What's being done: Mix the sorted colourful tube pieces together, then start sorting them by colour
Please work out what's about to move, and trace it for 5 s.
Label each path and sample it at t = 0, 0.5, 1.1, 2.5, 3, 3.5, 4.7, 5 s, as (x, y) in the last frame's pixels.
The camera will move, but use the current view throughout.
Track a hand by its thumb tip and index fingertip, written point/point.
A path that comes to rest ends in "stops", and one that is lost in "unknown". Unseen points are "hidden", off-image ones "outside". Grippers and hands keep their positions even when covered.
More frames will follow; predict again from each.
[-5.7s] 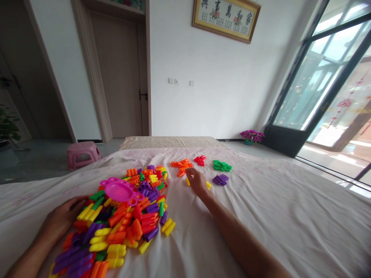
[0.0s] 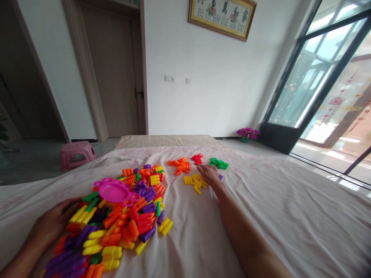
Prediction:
yellow tube piece: (155, 180) (155, 180) (155, 180) (155, 180) (155, 180) (155, 180) (159, 195) (175, 177)
orange tube piece: (160, 188) (160, 188) (177, 170) (181, 168) (181, 168) (181, 168) hidden hidden
orange tube piece: hidden hidden (159, 188) (162, 184) (165, 168) stops
right hand: (198, 167)/(197, 167) (162, 190)/(157, 186) (178, 172)/(179, 172) (166, 185)/(167, 183) (172, 173)/(167, 166) (155, 169)/(155, 164) (166, 193)/(162, 190) (180, 180)/(179, 183)

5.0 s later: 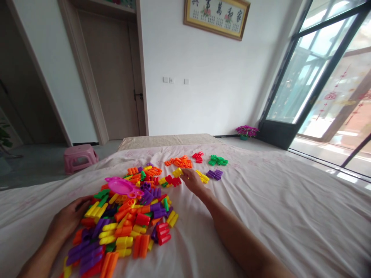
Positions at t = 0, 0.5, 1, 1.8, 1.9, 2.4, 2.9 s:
yellow tube piece: (178, 173) (181, 170) (195, 177) (198, 176) stops
red tube piece: (176, 181) (176, 181) (176, 181) (170, 187) (170, 187) (170, 182) (168, 181)
right hand: (182, 176)/(182, 179) (186, 174)/(187, 179) (200, 175)/(200, 178) (175, 186)/(174, 181) (174, 189)/(174, 184) (174, 186)/(175, 187) (171, 185)/(172, 187)

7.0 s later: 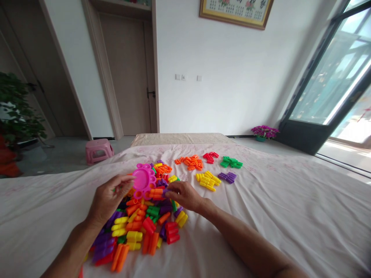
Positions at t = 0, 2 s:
left hand: (131, 184)/(132, 180) (103, 191)/(104, 190)
right hand: (166, 195)/(166, 196) (168, 189)/(162, 179)

